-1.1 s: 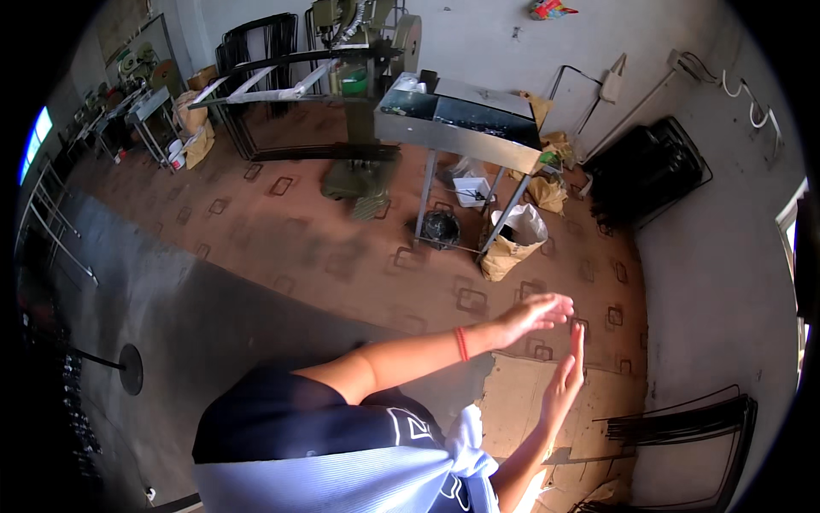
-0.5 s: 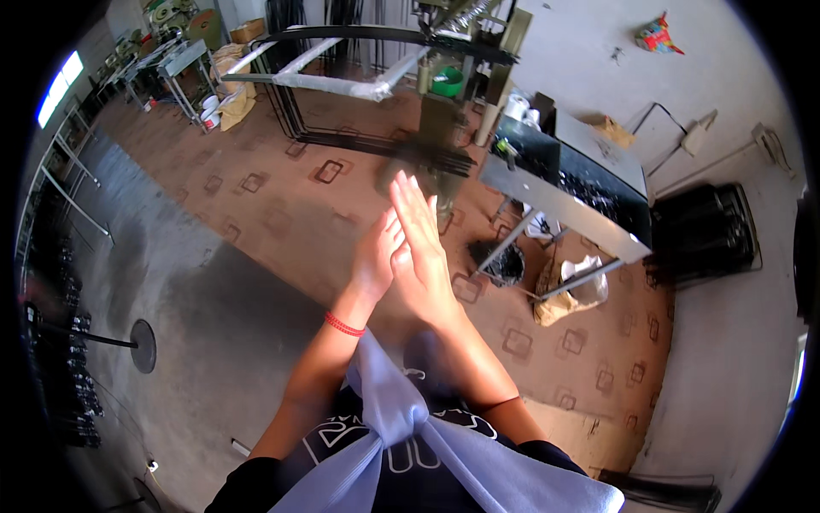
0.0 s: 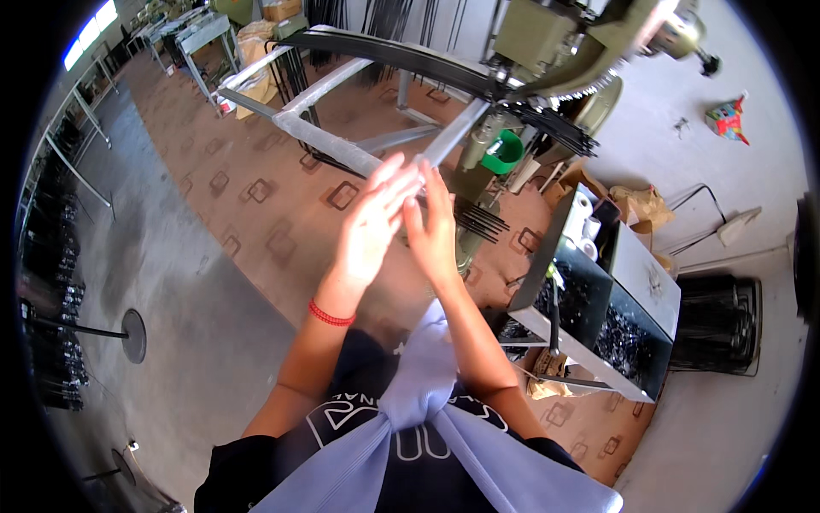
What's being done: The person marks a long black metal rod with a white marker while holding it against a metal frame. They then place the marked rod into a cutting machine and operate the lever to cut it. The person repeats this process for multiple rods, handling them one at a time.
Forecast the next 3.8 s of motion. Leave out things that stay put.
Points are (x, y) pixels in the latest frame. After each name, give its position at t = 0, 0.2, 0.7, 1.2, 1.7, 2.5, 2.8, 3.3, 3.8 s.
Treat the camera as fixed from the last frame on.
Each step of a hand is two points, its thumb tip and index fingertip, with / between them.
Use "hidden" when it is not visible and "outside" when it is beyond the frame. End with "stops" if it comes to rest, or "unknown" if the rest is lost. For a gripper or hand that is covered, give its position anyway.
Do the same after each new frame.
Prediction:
left hand: (378, 185)/(400, 163) (346, 131)/(357, 124) (344, 121)/(350, 119) (405, 82)/(417, 66) (415, 91)/(428, 71) (267, 141)/(261, 118) (147, 327)/(144, 317) (125, 483)/(121, 481) outside
right hand: (410, 203)/(420, 169) (381, 125)/(376, 123) (463, 111)/(476, 113) (454, 104)/(470, 104) (448, 106)/(466, 106) (400, 92)/(406, 93) (140, 226)/(140, 223) (104, 443)/(114, 468) outside

